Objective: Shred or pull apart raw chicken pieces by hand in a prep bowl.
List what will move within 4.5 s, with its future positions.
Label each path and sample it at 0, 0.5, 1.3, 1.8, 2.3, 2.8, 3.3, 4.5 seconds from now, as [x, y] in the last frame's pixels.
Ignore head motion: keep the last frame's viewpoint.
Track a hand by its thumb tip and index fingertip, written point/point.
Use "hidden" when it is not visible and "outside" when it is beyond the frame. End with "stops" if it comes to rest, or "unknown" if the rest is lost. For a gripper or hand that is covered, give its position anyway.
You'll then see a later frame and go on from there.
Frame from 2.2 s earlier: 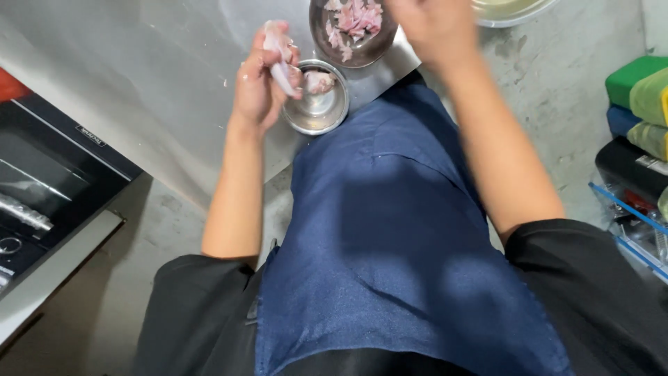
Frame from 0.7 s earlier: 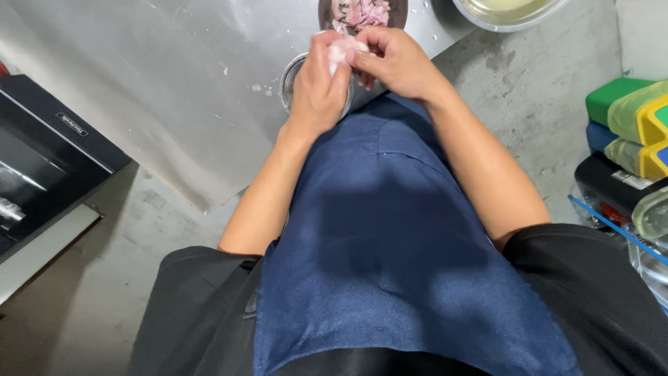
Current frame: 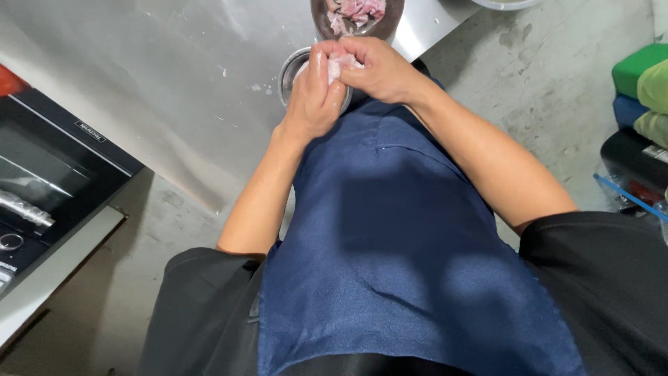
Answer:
raw chicken piece: [339, 66] [335, 53] [342, 28] [360, 28] [363, 25] [365, 29] [312, 29] [343, 27]
left hand: [338, 79]/[339, 49] [326, 45]/[334, 26] [342, 38]/[343, 17] [357, 35]/[342, 0] [354, 25]/[346, 14] [344, 6]/[354, 10] [290, 8]/[307, 3] [338, 42]/[333, 16]
right hand: [342, 73]/[336, 69] [351, 46]/[345, 51] [366, 42]/[357, 15] [367, 45]/[366, 59] [364, 44]/[357, 55] [366, 42]/[360, 54] outside [371, 19]/[368, 8]

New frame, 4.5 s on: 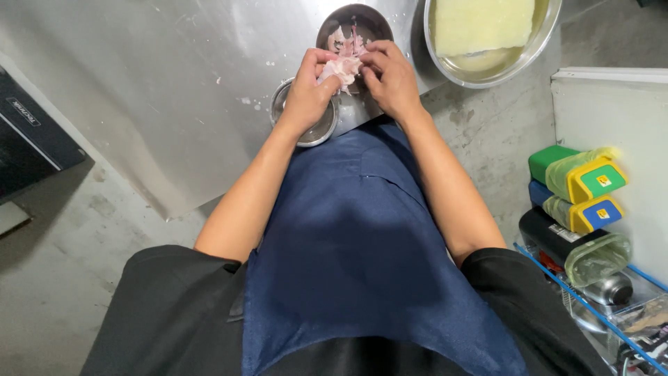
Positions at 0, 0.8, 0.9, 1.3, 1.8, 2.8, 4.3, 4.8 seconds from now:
raw chicken piece: [340, 71] [331, 73] [335, 75] [348, 82] [342, 77] [344, 75] [349, 85] [344, 84]
left hand: [335, 81]/[334, 60] [327, 80]/[328, 63] [330, 84]/[332, 65] [339, 94]/[345, 68] [331, 89]/[341, 64] [348, 76]/[343, 59] [351, 73]/[345, 70] [346, 76]/[340, 74]
right hand: [364, 71]/[363, 62] [380, 66]/[367, 50] [365, 66]/[350, 57] [351, 91]/[358, 86] [345, 91]/[357, 94] [346, 90]/[349, 81] [332, 102]/[339, 99] [342, 90]/[344, 93]

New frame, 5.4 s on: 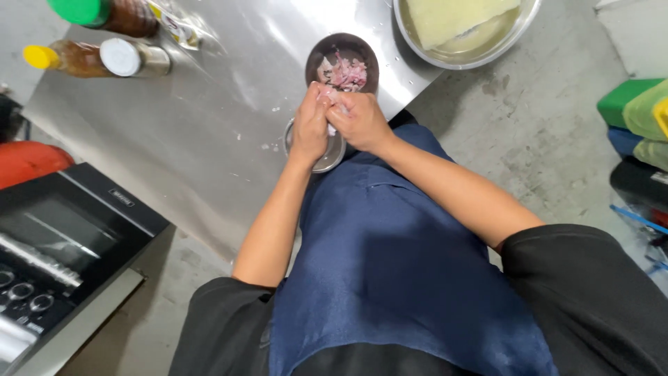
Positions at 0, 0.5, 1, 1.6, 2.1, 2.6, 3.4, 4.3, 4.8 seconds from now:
raw chicken piece: [331, 100] [325, 89] [330, 94] [311, 92] [322, 102] [332, 96] [327, 108] [328, 103] [333, 93]
left hand: [325, 96]/[333, 98] [331, 78]/[329, 91] [318, 73]/[331, 91] [287, 87]/[305, 75] [322, 106]/[324, 99] [331, 107]/[324, 90] [322, 110]/[329, 95] [324, 104]/[325, 94] [328, 103]/[322, 84]
right hand: [328, 112]/[330, 118] [335, 96]/[337, 108] [347, 102]/[353, 112] [350, 76]/[350, 67] [332, 99]/[337, 93] [343, 91]/[348, 99] [350, 64]/[359, 74] [333, 98]/[336, 99] [341, 98]/[335, 105]

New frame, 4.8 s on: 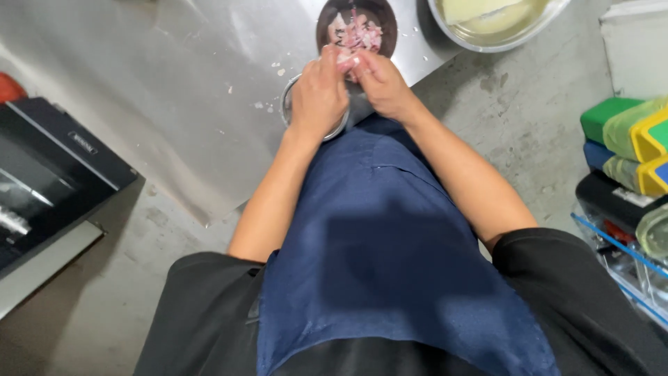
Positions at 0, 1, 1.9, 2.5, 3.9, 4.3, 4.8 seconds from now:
raw chicken piece: [347, 61] [332, 76] [344, 81] [343, 74] [337, 72] stops
left hand: [340, 71]/[336, 48] [324, 85]/[323, 61] [341, 85]/[336, 69] [339, 70]/[323, 54] [342, 60]/[338, 64] [342, 60]/[344, 64] [323, 61]/[329, 59]
right hand: [355, 67]/[348, 74] [345, 79]/[343, 68] [348, 84]/[360, 84] [368, 96]/[370, 103] [337, 89]/[347, 84] [347, 82]/[339, 85] [340, 80]/[344, 68]

